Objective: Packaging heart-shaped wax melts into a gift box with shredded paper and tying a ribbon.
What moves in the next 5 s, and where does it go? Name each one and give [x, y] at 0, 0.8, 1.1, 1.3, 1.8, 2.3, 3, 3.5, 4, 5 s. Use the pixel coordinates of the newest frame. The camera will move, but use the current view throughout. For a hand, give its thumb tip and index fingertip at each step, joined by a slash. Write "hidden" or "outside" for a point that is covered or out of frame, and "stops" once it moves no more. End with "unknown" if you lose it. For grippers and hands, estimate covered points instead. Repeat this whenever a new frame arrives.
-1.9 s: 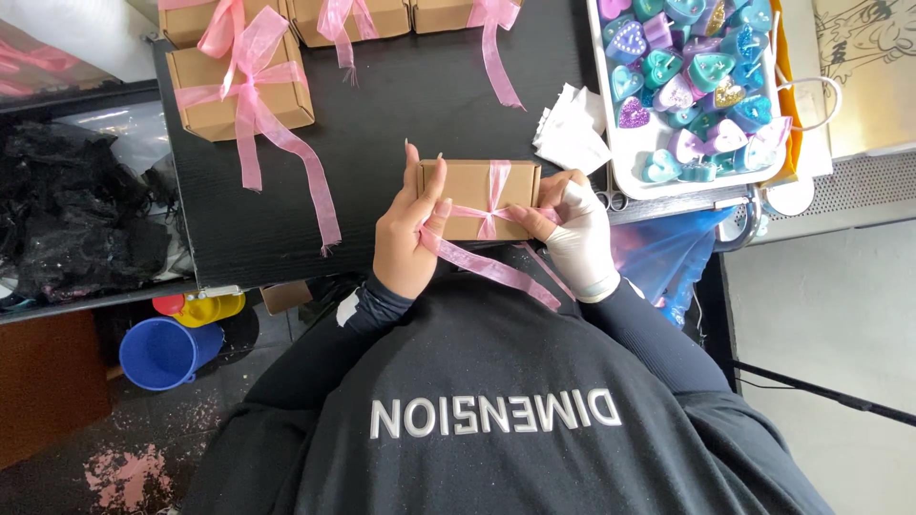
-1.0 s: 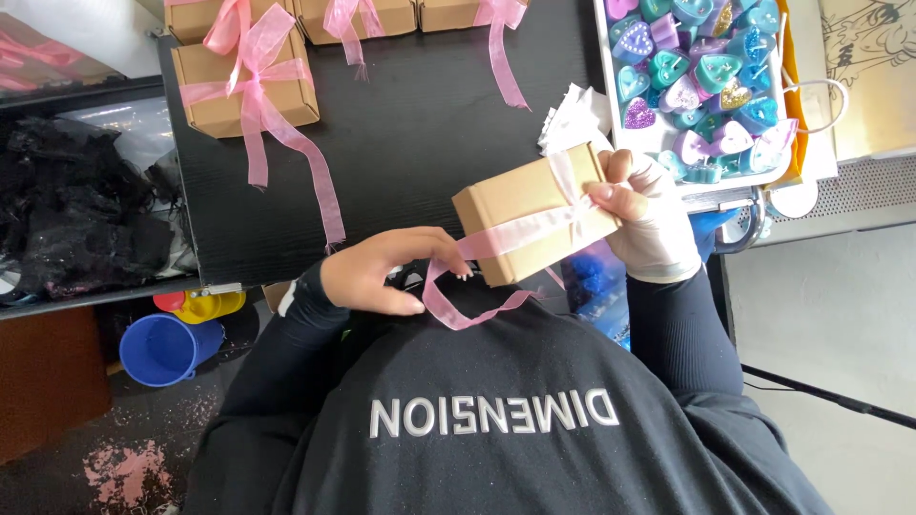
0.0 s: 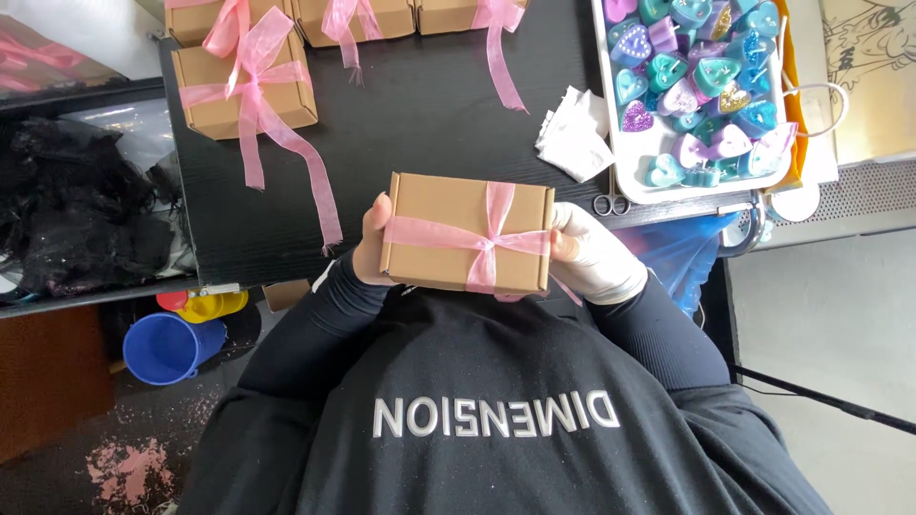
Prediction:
small brown cardboard gift box: [468, 235] [475, 188] [478, 192] [483, 200] [478, 188] [485, 203] [484, 206] [475, 207] [478, 200] [487, 197]
sheer pink ribbon: [487, 243] [485, 199] [482, 200] [493, 204] [516, 199] [488, 194] [492, 203] [486, 201] [491, 197] [505, 203]
left hand: [378, 202]/[447, 194] [451, 197]/[424, 167] [462, 208]/[419, 140] [469, 215]/[435, 145] [518, 238]/[515, 210] [468, 164]/[458, 162] [479, 179]/[469, 169] [490, 219]/[496, 167] [483, 212]/[491, 165] [483, 200]/[510, 172]
right hand: [554, 235]/[526, 223] [535, 202]/[560, 210] [526, 200]/[551, 215] [522, 194]/[517, 208] [525, 181]/[505, 191] [522, 192]/[507, 211] [546, 195]/[535, 224] [527, 203]/[520, 223] [487, 233]/[515, 215] [553, 234]/[558, 221]

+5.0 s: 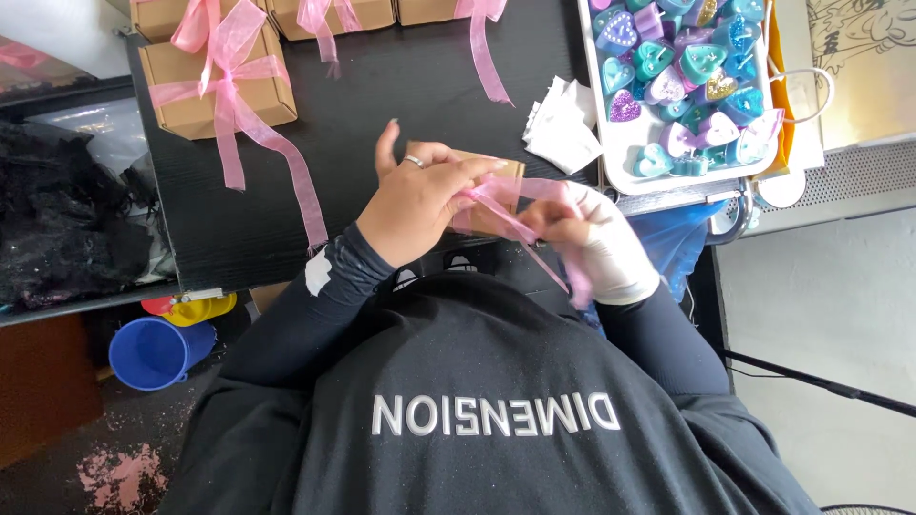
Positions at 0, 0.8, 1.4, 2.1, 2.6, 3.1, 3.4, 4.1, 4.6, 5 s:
small brown cardboard gift box: [475, 193] [451, 168] [450, 163] [415, 177] stops
sheer pink ribbon: [495, 197] [497, 190] [480, 184] [454, 215] [450, 203] [448, 197] [447, 193] [446, 195] [453, 191] [455, 188]
left hand: [473, 194]/[499, 165] [484, 237]/[504, 192] [489, 240]/[482, 234] [408, 237]/[408, 245] [420, 220]/[420, 214] [423, 219]/[394, 184] [417, 224]/[409, 214] [427, 219]/[424, 212] [442, 219]/[461, 201] [456, 220]/[465, 216]
right hand: [544, 228]/[549, 215] [567, 193]/[558, 216] [575, 146]/[563, 174] [568, 188]/[533, 194] [489, 243]/[496, 236] [477, 237]/[481, 220] [474, 235]/[484, 220] [473, 233]/[477, 220] [480, 227]/[465, 213] [483, 221]/[460, 206]

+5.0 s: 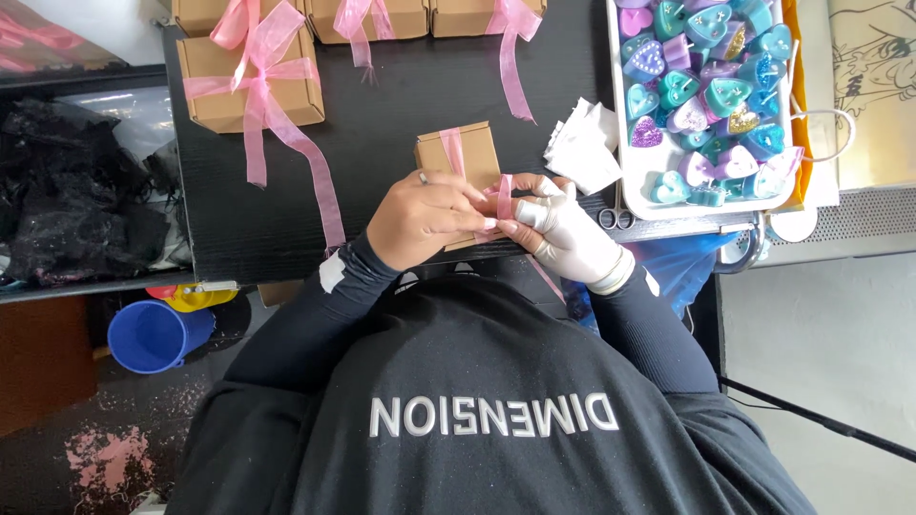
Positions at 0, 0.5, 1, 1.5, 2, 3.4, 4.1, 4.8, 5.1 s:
small brown cardboard gift box: [461, 185] [461, 185] [461, 185] [461, 185] [461, 185] [461, 185] [461, 185] [435, 181] [434, 190]
sheer pink ribbon: [478, 196] [481, 194] [490, 187] [491, 187] [484, 195] [487, 205] [485, 210] [477, 211] [466, 215]
left hand: [477, 227]/[487, 224] [478, 236]/[479, 232] [478, 217]/[492, 214] [478, 219]/[490, 215] [475, 221]/[490, 219] [486, 212]/[491, 210] [485, 211]/[486, 164] [463, 221]/[462, 180] [430, 215]/[437, 189]
right hand: [502, 230]/[481, 214] [507, 218]/[484, 203] [548, 215]/[557, 216] [556, 203]/[532, 166] [516, 177]/[516, 195] [499, 210]/[511, 207] [494, 227]/[504, 208] [500, 217]/[513, 206] [512, 213]/[519, 208]

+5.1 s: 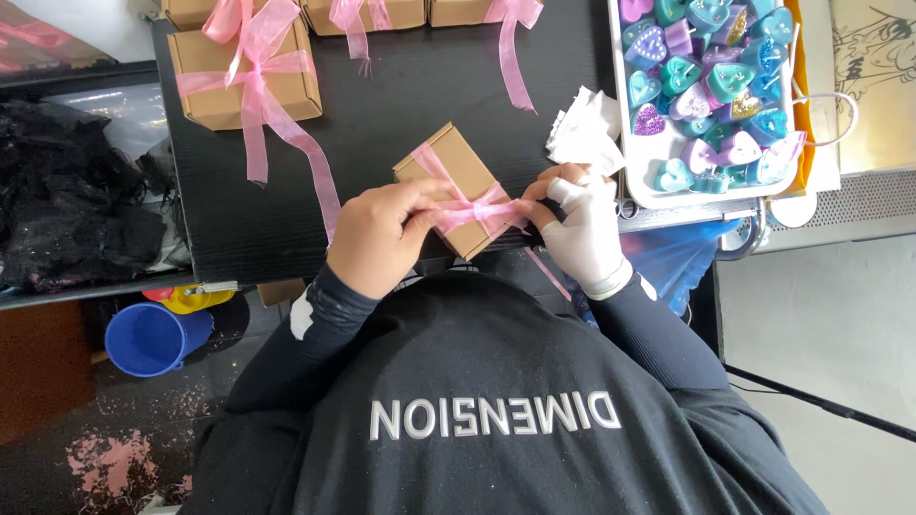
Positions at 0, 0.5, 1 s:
small brown cardboard gift box: [457, 190] [479, 202] [464, 185]
left hand: [441, 213]/[447, 186] [417, 229]/[414, 209] [438, 232]/[427, 208]
right hand: [522, 208]/[529, 203] [550, 199]/[555, 195] [482, 246]/[494, 148]

